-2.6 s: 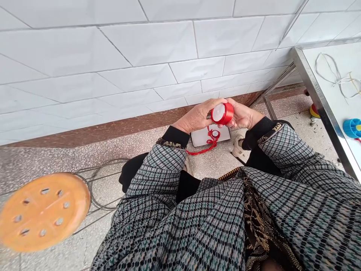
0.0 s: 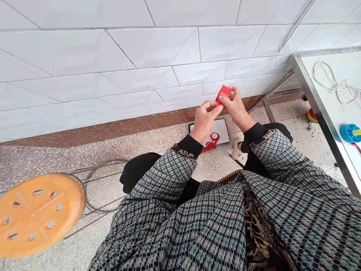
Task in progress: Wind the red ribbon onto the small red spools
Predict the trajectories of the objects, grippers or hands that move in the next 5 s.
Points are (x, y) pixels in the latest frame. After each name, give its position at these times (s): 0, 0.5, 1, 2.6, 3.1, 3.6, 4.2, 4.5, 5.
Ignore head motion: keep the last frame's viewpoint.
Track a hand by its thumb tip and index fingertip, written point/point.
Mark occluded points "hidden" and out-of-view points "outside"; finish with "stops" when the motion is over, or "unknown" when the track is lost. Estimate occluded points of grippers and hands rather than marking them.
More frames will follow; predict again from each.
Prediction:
red ribbon spool: (224, 95) (225, 97) (226, 98) outside (315, 85) (329, 62) (278, 89) (250, 97) (226, 91)
long loose red ribbon: (211, 144) (213, 139) (214, 141) (265, 145) (250, 153) (237, 160) (243, 171) (233, 165) (224, 141)
left hand: (223, 106)/(218, 107) (225, 105)/(219, 109) (220, 107)/(214, 112) (266, 105)/(267, 88) unknown
right hand: (217, 94)/(224, 90) (218, 93)/(226, 91) (220, 93)/(228, 93) outside (314, 79)/(330, 72) (327, 51)/(343, 37) (274, 85)/(281, 76) (244, 94)/(252, 86) (220, 92)/(229, 83)

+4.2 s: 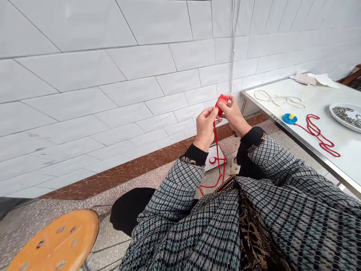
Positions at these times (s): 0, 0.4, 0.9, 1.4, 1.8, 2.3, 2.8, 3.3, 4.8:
red ribbon spool: (222, 104) (215, 114) (206, 118) (207, 121) (206, 123) (207, 122) (208, 122) (208, 123) (207, 125)
long loose red ribbon: (218, 154) (214, 157) (212, 150) (210, 145) (210, 146) (211, 146) (210, 147) (211, 150) (209, 158)
left hand: (218, 107)/(216, 110) (213, 117)/(210, 118) (202, 123)/(201, 127) (205, 123)/(205, 126) (205, 125)/(206, 127) (204, 127)/(204, 128) (207, 124)/(207, 134) (207, 127)/(209, 134) (208, 130)/(203, 123)
right hand: (216, 102)/(223, 98) (209, 112)/(215, 109) (201, 119)/(207, 113) (203, 120)/(207, 118) (203, 118)/(204, 121) (205, 116)/(206, 118) (206, 112)/(207, 119) (207, 114)/(207, 122) (203, 117)/(204, 124)

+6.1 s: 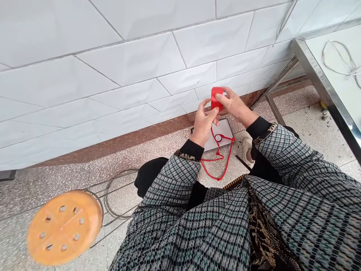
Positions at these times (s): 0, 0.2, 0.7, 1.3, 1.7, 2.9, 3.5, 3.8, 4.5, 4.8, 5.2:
left hand: (220, 104)/(213, 102) (217, 104)/(214, 105) (219, 104)/(215, 107) (219, 105)/(216, 112) (219, 102)/(216, 109) (213, 98)/(210, 110) (220, 105)/(213, 115) (215, 108)/(218, 118) (212, 106)/(210, 112) (215, 111)/(216, 118) (216, 114)/(216, 122)
right hand: (211, 92)/(213, 92) (214, 88)/(217, 88) (212, 94)/(218, 83) (211, 95)/(218, 88) (211, 95)/(218, 89) (214, 88)/(216, 91) (215, 88)/(215, 94) (215, 89)/(216, 98) (215, 87)/(217, 97) (217, 87)/(217, 97) (218, 85)/(217, 99)

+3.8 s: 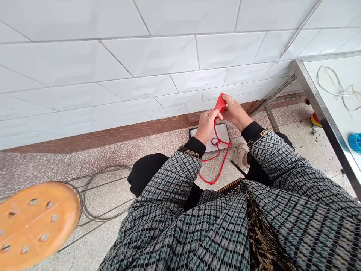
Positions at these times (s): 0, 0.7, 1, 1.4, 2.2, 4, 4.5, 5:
red ribbon spool: (222, 102) (223, 103) (222, 103) (222, 104) (224, 103) (215, 107) (220, 97) (220, 97)
long loose red ribbon: (219, 151) (219, 155) (218, 154) (218, 155) (219, 154) (211, 158) (212, 156) (208, 158)
left hand: (220, 110)/(221, 121) (217, 109)/(214, 114) (219, 114)/(220, 120) (220, 116)/(218, 124) (222, 114)/(218, 123) (222, 114)/(217, 104) (217, 111)/(216, 109) (216, 109)/(214, 111)
right hand: (221, 94)/(220, 102) (221, 92)/(221, 101) (222, 92)/(221, 102) (224, 91)/(221, 103) (225, 90)/(222, 103) (212, 108)/(211, 101) (214, 100)/(219, 91) (214, 96)/(217, 90)

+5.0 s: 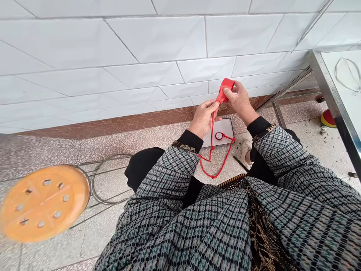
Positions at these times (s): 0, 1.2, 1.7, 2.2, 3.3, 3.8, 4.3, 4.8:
red ribbon spool: (227, 89) (225, 93) (225, 92) (228, 91) (225, 94) (227, 93) (225, 97) (223, 104)
long loose red ribbon: (212, 151) (219, 150) (220, 149) (219, 146) (216, 145) (222, 143) (216, 149) (216, 152)
left hand: (222, 101)/(220, 103) (220, 96)/(217, 107) (221, 102)/(216, 107) (223, 109)/(221, 102) (219, 106)/(209, 115) (224, 109)/(218, 107) (223, 111)/(216, 110) (223, 116)/(220, 93)
right hand: (220, 88)/(224, 81) (219, 89)/(221, 90) (221, 88)/(219, 87) (224, 88)/(224, 89) (223, 89)/(222, 95) (225, 87)/(223, 93) (225, 83)/(223, 96) (221, 90)/(219, 103)

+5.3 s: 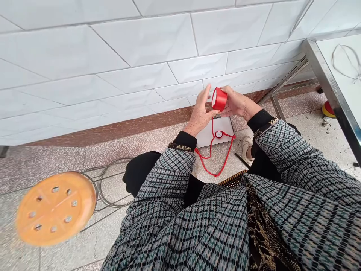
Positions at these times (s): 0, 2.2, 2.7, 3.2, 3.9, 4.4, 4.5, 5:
red ribbon spool: (219, 99) outside (351, 77) (341, 40) (278, 71) (267, 75) (258, 78) (222, 81)
long loose red ribbon: (212, 151) (299, 177) (261, 162) (234, 151) (228, 164) (230, 171) (227, 164) (218, 143)
left hand: (219, 114)/(214, 90) (324, 154)/(355, 120) unknown

